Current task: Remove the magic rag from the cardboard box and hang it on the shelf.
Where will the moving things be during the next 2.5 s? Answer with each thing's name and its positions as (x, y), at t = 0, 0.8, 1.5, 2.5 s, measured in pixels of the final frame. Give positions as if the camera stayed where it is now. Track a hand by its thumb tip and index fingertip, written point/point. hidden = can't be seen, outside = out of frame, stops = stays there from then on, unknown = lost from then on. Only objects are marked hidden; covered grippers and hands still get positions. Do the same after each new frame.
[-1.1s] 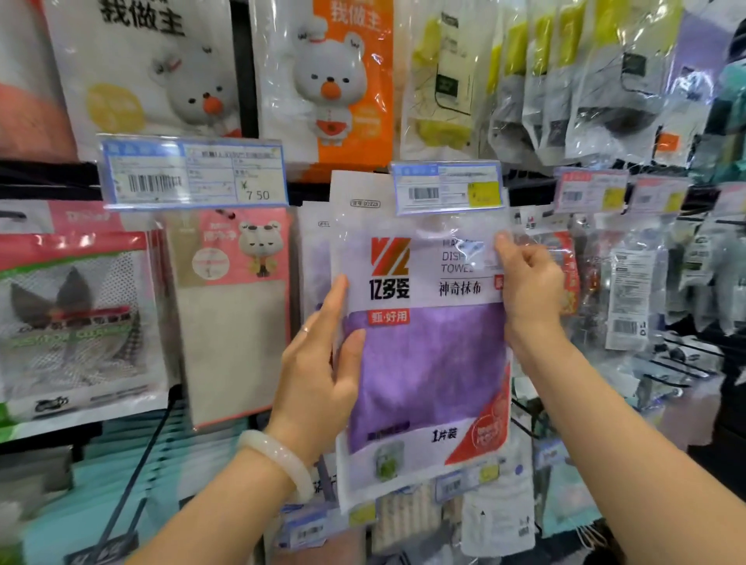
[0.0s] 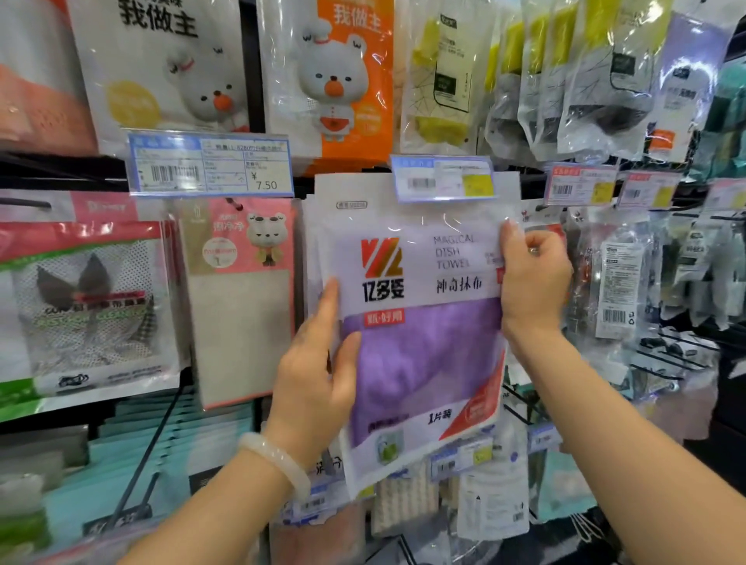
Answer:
packaged purple magic dish towel: (420, 332) (416, 333) (419, 332) (379, 304)
right hand: (508, 221)/(512, 245) (503, 221)/(509, 245) (505, 223)/(508, 246) (417, 272)/(448, 241)

